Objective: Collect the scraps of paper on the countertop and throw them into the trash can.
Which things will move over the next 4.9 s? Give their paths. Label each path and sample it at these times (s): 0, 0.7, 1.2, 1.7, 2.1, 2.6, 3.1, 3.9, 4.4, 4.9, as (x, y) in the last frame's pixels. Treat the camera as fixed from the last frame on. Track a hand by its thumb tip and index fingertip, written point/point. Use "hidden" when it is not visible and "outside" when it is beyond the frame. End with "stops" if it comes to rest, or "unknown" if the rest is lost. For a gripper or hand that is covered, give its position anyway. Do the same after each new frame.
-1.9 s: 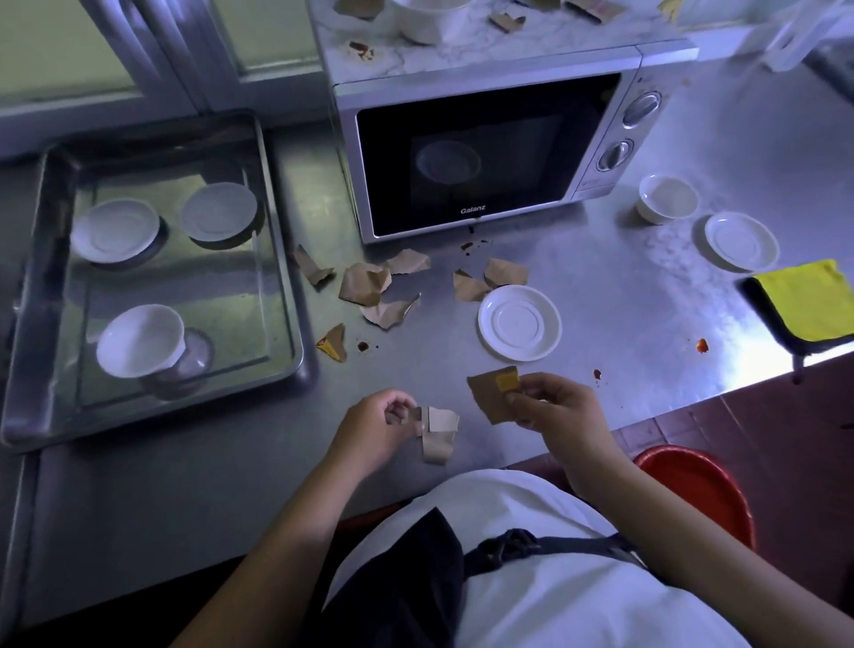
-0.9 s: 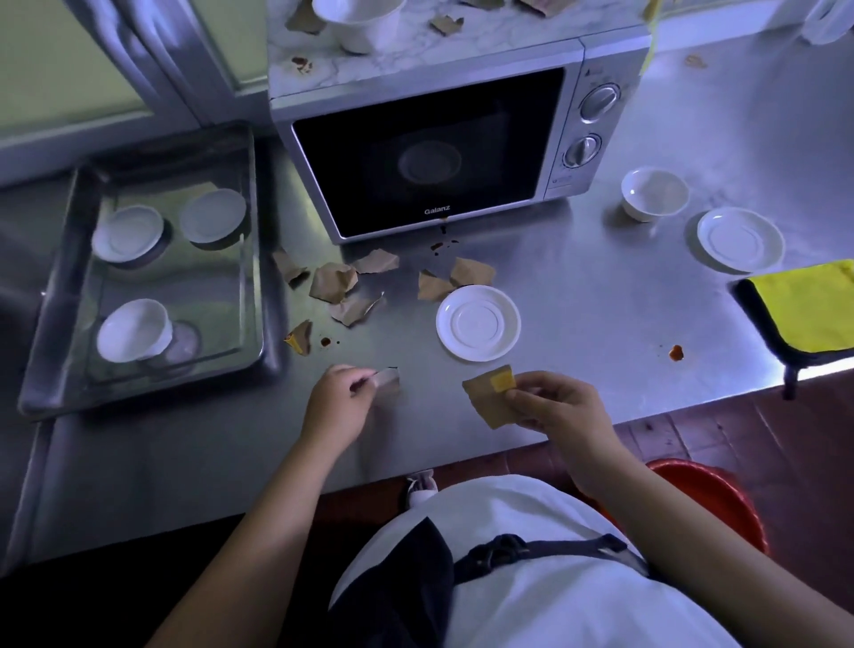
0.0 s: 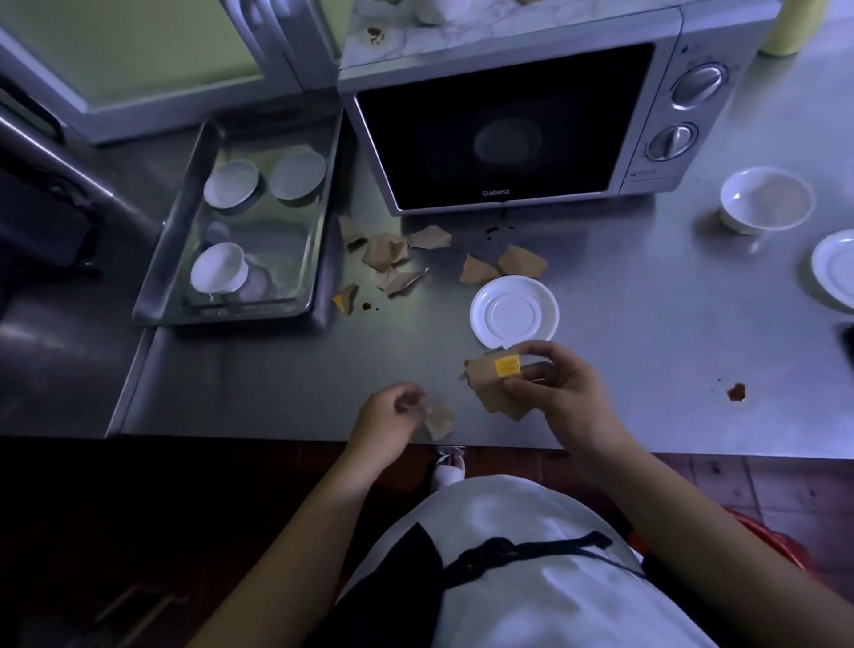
brown paper scrap bunch with yellow tape: (498, 382) (503, 392) (414, 349) (418, 357) (455, 389) (443, 383) (421, 349) (474, 375) (457, 334) (476, 337)
small curled paper scrap: (436, 421) (450, 374) hidden hidden hidden hidden hidden hidden hidden hidden
triangular brown and yellow scrap: (346, 299) (346, 299) (346, 299) (346, 299) (347, 304) (380, 292) (413, 346) hidden hidden hidden
large brown paper scrap: (382, 253) (382, 253) (382, 253) (382, 253) (382, 253) (382, 253) (382, 253) (386, 246) (389, 273) (470, 309)
left hand: (428, 406)/(428, 398) (443, 389)/(439, 382) (402, 358)/(395, 344) (347, 318)/(353, 309) (337, 283)/(351, 288) (364, 290)/(362, 281) (397, 349)/(395, 334) (383, 262)/(382, 262) (366, 273)/(359, 273) (436, 315)/(434, 310)
right hand: (505, 385)/(507, 359) (515, 397)/(515, 388) (426, 364)/(432, 356) (423, 368)/(417, 348) (458, 404)/(461, 381) (446, 396)/(449, 376) (419, 362)/(426, 357) (470, 387)/(480, 369) (459, 344)/(449, 328) (489, 344)/(477, 336)

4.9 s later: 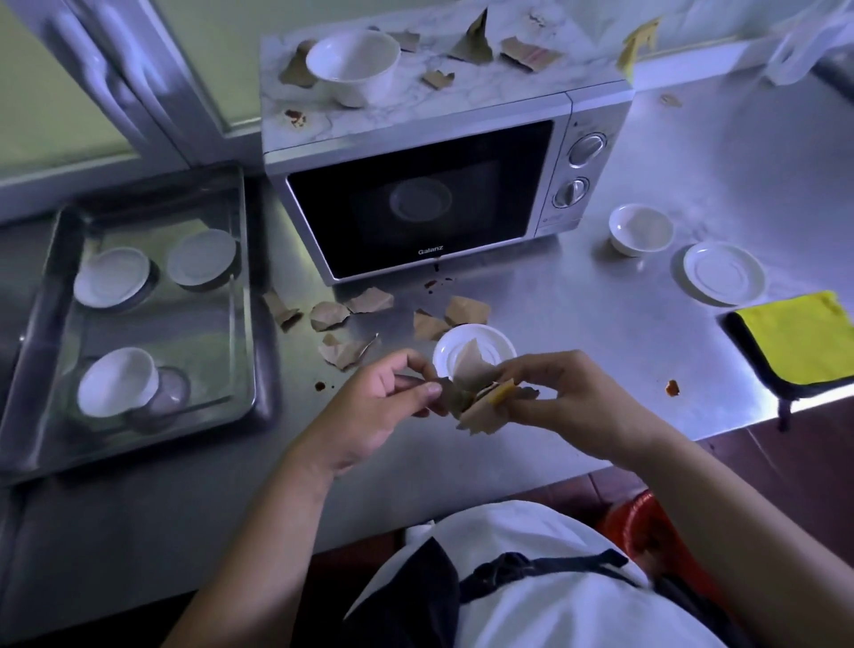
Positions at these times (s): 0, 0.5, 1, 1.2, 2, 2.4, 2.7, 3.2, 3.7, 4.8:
brown paper scrap bunch with yellow tape: (486, 404) (572, 433) (560, 439) (545, 439) (523, 412) (490, 424) (431, 427) (394, 455) (420, 461) (472, 456)
creased pointed paper scrap: (346, 351) (346, 351) (346, 351) (346, 351) (359, 349) (354, 323) (392, 387) (400, 451) hidden hidden
narrow folded paper scrap: (282, 310) (282, 310) (282, 310) (282, 310) (282, 310) (282, 310) (282, 310) (282, 310) (282, 310) (268, 292)
left hand: (435, 389)/(434, 385) (565, 441)/(553, 391) (551, 450)/(544, 440) (524, 450)/(519, 445) (355, 364)/(349, 346) (336, 332)/(344, 333) (370, 387)/(379, 370) (391, 438)/(392, 430) (418, 441)/(415, 438) (287, 316)/(291, 312)
right hand: (501, 408)/(491, 403) (578, 434)/(575, 390) (576, 440)/(571, 431) (565, 434)/(559, 422) (539, 424)/(535, 404) (502, 436)/(502, 417) (456, 432)/(451, 413) (402, 474)/(402, 442) (420, 480)/(425, 451) (482, 479)/(483, 455)

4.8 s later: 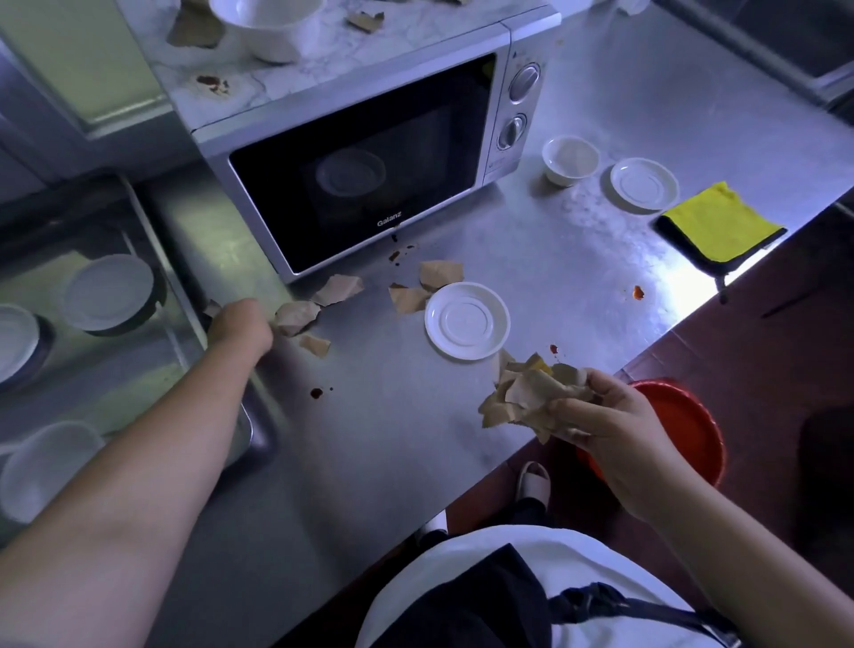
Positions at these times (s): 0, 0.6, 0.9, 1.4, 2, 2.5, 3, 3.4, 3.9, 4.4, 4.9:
brown paper scrap bunch with yellow tape: (534, 397) (512, 398) (513, 388) (510, 364) (548, 390) (523, 389) (334, 444) (253, 494) (276, 490) (330, 467) (360, 465)
narrow folded paper scrap: (216, 310) (216, 313) (255, 317) (493, 363) hidden hidden hidden hidden hidden hidden hidden
rounded crumpled paper scrap: (295, 317) (295, 317) (295, 317) (295, 317) (295, 317) (295, 317) (295, 317) (289, 319) (327, 340) (413, 371) (389, 366)
left hand: (251, 329)/(253, 325) (238, 329)/(247, 323) (270, 315)/(270, 306) (487, 374)/(483, 349) (548, 398)/(530, 383) (530, 394)/(520, 389) (327, 467)/(304, 476) (250, 516)/(219, 528) (269, 512)/(244, 517) (321, 487)/(296, 491) (353, 491)/(332, 488)
right hand: (550, 414)/(547, 391) (527, 410)/(520, 391) (526, 397)/(521, 375) (529, 359)/(511, 349) (570, 370)/(538, 377) (530, 379)/(525, 368) (361, 337)/(358, 335) (288, 335)/(296, 312) (350, 326)/(352, 338) (412, 368)/(420, 378) (394, 355)/(395, 360)

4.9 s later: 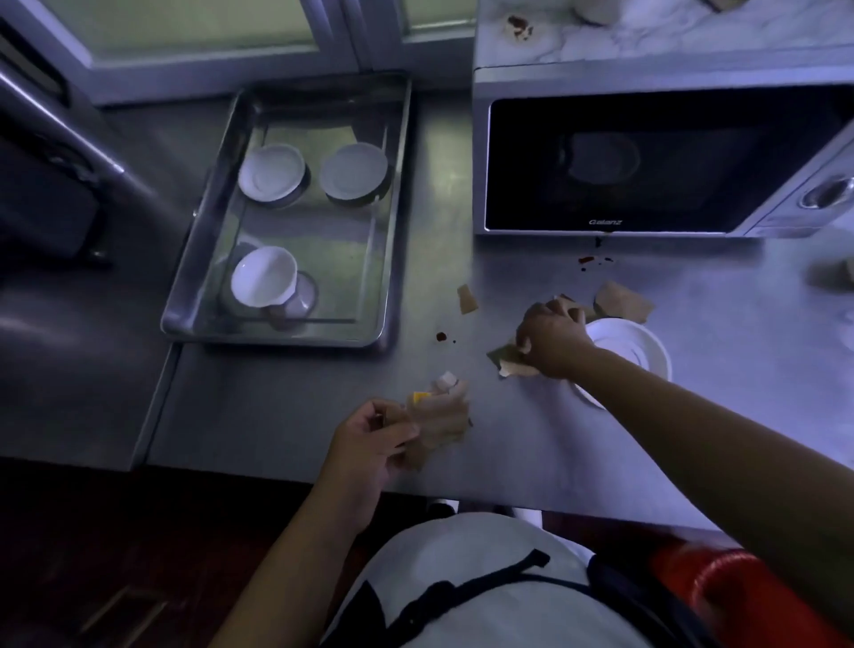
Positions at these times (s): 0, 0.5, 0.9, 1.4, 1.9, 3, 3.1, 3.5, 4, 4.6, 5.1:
brown paper scrap bunch with yellow tape: (435, 418) (424, 430) (433, 427) (503, 420) (496, 423) (464, 433) (461, 435) (443, 441) (429, 430) (459, 389) (456, 388)
rounded crumpled paper scrap: (512, 355) (509, 361) (518, 407) hidden hidden hidden hidden hidden hidden hidden hidden
flat light brown paper scrap: (515, 367) (513, 373) (516, 387) hidden hidden hidden hidden hidden hidden hidden hidden
squarish brown paper scrap: (623, 302) (623, 302) (623, 302) (623, 302) (623, 302) (579, 292) (564, 311) (559, 313) (559, 312) (433, 391) hidden
angular brown paper scrap: (571, 307) (571, 307) (571, 307) (571, 307) (571, 307) (571, 307) (576, 307) (599, 303) (630, 299) hidden hidden
left hand: (418, 432)/(405, 419) (409, 459)/(397, 447) (426, 450)/(421, 437) (527, 441)/(546, 420) (542, 430)/(538, 410) (468, 438)/(474, 420) (463, 440)/(470, 424) (436, 445)/(435, 428) (408, 436)/(405, 418) (422, 379)/(416, 363) (394, 382)/(392, 359)
right hand: (523, 349)/(522, 354) (516, 355)/(517, 355) (528, 411)/(519, 406) (563, 436)/(551, 426) (578, 397)/(567, 369) (603, 300)/(600, 294) (585, 308)/(582, 304) (569, 300)/(577, 295) (562, 297)/(575, 298) (443, 374)/(440, 373) (419, 337)/(430, 327)

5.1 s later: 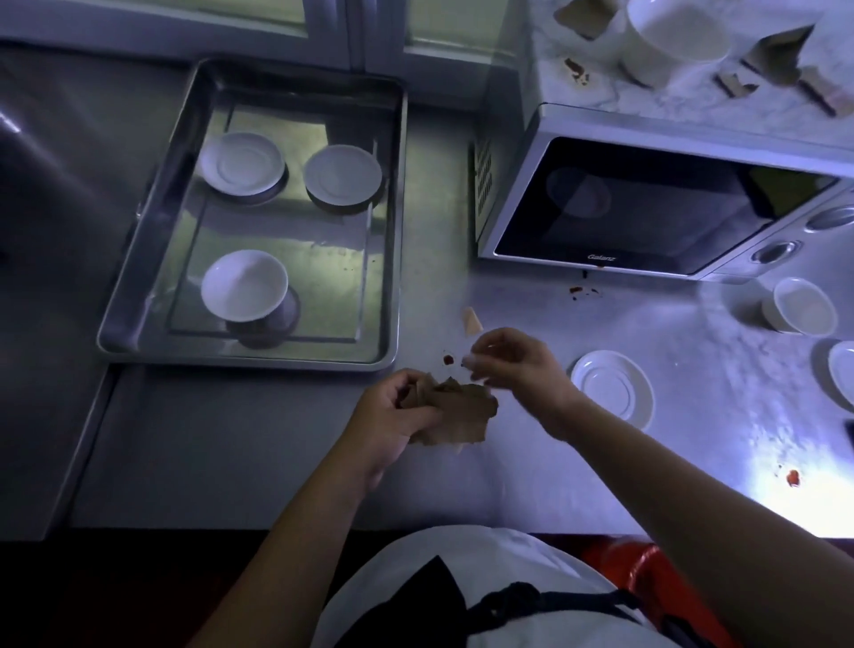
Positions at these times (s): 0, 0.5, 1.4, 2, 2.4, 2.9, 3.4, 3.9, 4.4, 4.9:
brown paper scrap bunch with yellow tape: (454, 412) (394, 430) (583, 450) (705, 586) outside (657, 611) (652, 614) (652, 614) hidden hidden
left hand: (443, 416)/(442, 391) (368, 436)/(368, 406) (671, 482)/(670, 453) outside outside outside (740, 638)/(739, 638) outside (727, 403)/(739, 399) (622, 287)/(639, 276)
right hand: (464, 366)/(473, 356) (472, 318)/(482, 321) (674, 491)/(688, 499) outside outside outside outside outside outside outside

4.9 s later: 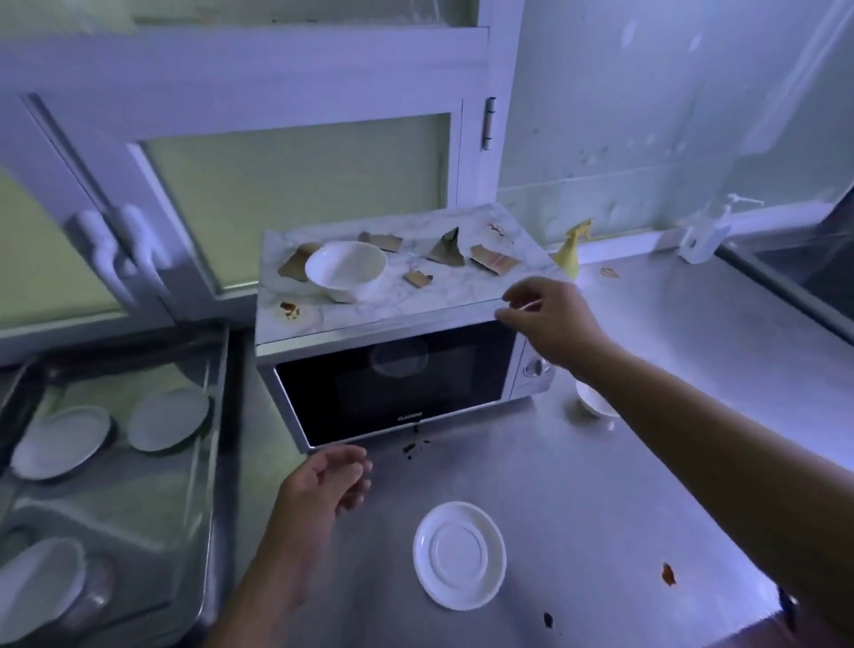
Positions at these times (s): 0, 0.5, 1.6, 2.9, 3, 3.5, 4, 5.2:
striped rectangular cardboard scrap: (492, 259) (480, 252) (431, 282) (481, 298) (481, 299) (482, 301) (705, 586) outside
dark triangular paper scrap: (447, 249) (447, 249) (423, 272) hidden hidden hidden hidden hidden
broad brown paper scrap: (298, 262) (298, 262) (298, 262) (389, 234) (391, 231) (413, 211) (606, 438) outside
oblong grey-brown paper scrap: (382, 240) (382, 240) (382, 240) (393, 248) (395, 247) (410, 226) (611, 468) hidden
left hand: (354, 474)/(363, 460) (350, 446)/(358, 431) (274, 270)/(280, 263) (388, 246)/(382, 233) (386, 251)/(378, 235) (405, 220)/(402, 205) (596, 450)/(605, 426) outside
right hand: (495, 311)/(502, 305) (486, 248)/(498, 250) (434, 269)/(431, 258) (498, 274)/(495, 277) (499, 274)/(494, 278) (486, 282)/(491, 289) (717, 603)/(715, 592) outside

